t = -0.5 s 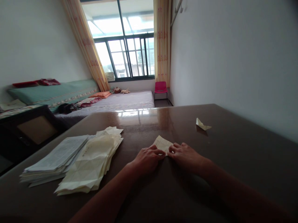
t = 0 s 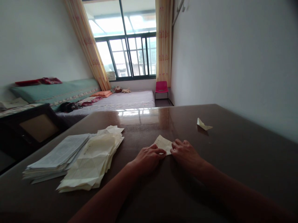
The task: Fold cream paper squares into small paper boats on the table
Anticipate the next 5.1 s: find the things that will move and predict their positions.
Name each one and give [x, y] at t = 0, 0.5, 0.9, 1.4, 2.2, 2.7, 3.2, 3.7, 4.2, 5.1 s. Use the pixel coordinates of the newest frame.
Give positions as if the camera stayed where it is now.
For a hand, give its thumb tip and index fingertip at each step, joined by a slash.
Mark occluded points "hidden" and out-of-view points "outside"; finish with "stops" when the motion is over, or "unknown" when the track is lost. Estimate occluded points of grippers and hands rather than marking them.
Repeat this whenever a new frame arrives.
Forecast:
folded cream paper sheet: [163, 144] [163, 144] [161, 144] [165, 149] stops
left hand: [161, 159]/[168, 157] [159, 155]/[161, 150] [157, 152]/[160, 151] [164, 163]/[165, 162] [165, 163]/[166, 161] [164, 162]/[165, 161] [163, 162]/[164, 160] [163, 162]/[165, 160] [165, 165]/[164, 161] [162, 151]/[163, 147]
right hand: [174, 154]/[173, 156] [172, 150]/[170, 151] [170, 148]/[169, 149] [170, 153]/[169, 156] [170, 159]/[166, 160] [170, 159]/[166, 160] [169, 160]/[167, 160] [170, 159]/[167, 160] [173, 159]/[168, 149] [168, 155]/[167, 153]

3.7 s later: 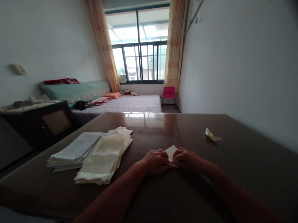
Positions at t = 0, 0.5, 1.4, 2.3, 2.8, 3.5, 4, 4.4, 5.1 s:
folded cream paper sheet: [171, 154] [172, 156] [172, 154] [171, 154] [173, 154] [172, 155] [172, 156] [175, 154] [178, 156]
left hand: [170, 168]/[172, 167] [171, 170]/[171, 167] [169, 157]/[170, 153] [169, 170]/[175, 167] [171, 168]/[177, 168] [168, 158]/[168, 146] [168, 158]/[169, 147] [172, 159]/[172, 158] [169, 160]/[174, 147]
right hand: [176, 166]/[173, 167] [180, 166]/[175, 156] [175, 162]/[173, 159] [181, 172]/[176, 167] [179, 152]/[176, 145] [178, 156]/[176, 150] [177, 154]/[176, 152] [180, 160]/[175, 148] [177, 168]/[172, 169]

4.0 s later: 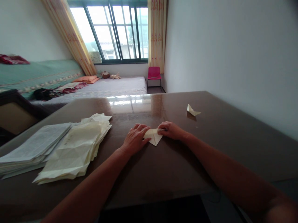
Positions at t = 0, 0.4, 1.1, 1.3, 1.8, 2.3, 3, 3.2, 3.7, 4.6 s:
folded cream paper sheet: [155, 136] [157, 134] [159, 135] [158, 143] [161, 141] [159, 139] [158, 139] [157, 139] [159, 140] [160, 139]
left hand: [150, 138]/[151, 128] [153, 139]/[154, 137] [151, 140]/[155, 127] [153, 141]/[161, 138] [157, 143]/[162, 141] [159, 146]/[159, 146] [153, 139]/[153, 138] [151, 138]/[152, 136] [156, 146]/[161, 143] [153, 146]/[155, 147]
right hand: [159, 133]/[158, 132] [162, 138]/[157, 128] [158, 147]/[153, 148] [167, 149]/[159, 141] [170, 142]/[162, 135] [168, 142]/[161, 141] [164, 137]/[163, 139] [163, 137]/[162, 137] [164, 136]/[163, 135] [164, 139]/[164, 136]

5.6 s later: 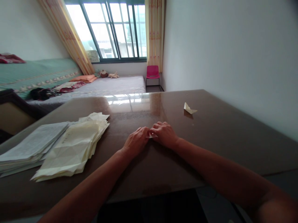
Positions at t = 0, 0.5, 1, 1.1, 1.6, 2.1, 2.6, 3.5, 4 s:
left hand: [148, 136]/[149, 135] [145, 136]/[144, 139] [144, 131]/[144, 134] [144, 131]/[145, 132] [147, 138]/[155, 136] [149, 140]/[153, 137] [148, 138]/[154, 135] [150, 136]/[154, 133] [150, 136]/[155, 133]
right hand: [151, 136]/[151, 134] [161, 136]/[158, 136] [160, 130]/[159, 132] [160, 131]/[159, 131] [160, 132]/[160, 130] [165, 139]/[162, 139] [160, 135]/[162, 131] [163, 133]/[161, 130] [161, 132]/[160, 133]

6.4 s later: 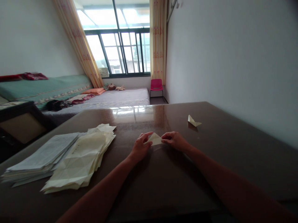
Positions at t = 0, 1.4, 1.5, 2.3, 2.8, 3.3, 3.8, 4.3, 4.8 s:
folded cream paper sheet: [155, 139] [157, 134] [158, 132] [162, 147] [160, 147] [158, 146] stops
left hand: [151, 143]/[153, 133] [150, 141]/[149, 132] [150, 141]/[149, 130] [153, 150]/[154, 152] [156, 151]/[153, 154] [154, 150]/[156, 135] [155, 151]/[157, 137] [157, 152]/[159, 145] [155, 151]/[157, 141]
right hand: [162, 141]/[161, 141] [166, 133]/[168, 134] [167, 131]/[168, 132] [172, 139]/[174, 141] [169, 151]/[170, 146] [167, 148]/[166, 144] [172, 150]/[169, 146] [172, 150]/[170, 142] [172, 149]/[169, 146]

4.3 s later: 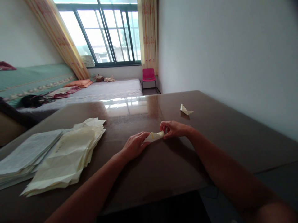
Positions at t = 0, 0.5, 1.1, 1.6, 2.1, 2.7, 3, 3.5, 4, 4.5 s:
folded cream paper sheet: [153, 137] [152, 136] [153, 135] [154, 136] [154, 136] [153, 136] [153, 136] [150, 134] [147, 131] [146, 129]
left hand: [149, 142]/[152, 136] [147, 142]/[149, 132] [151, 140]/[156, 134] [152, 140]/[156, 138] [152, 140]/[157, 135] [152, 141]/[158, 139] [152, 141]/[157, 139] [149, 139]/[143, 123] [148, 136]/[146, 127] [147, 134]/[145, 127]
right hand: [165, 139]/[162, 132] [164, 139]/[162, 136] [160, 136]/[159, 135] [163, 139]/[160, 135] [160, 133]/[158, 135] [159, 136]/[159, 135] [159, 137]/[160, 136] [159, 135]/[160, 133] [156, 129]/[157, 128] [155, 131]/[156, 132]

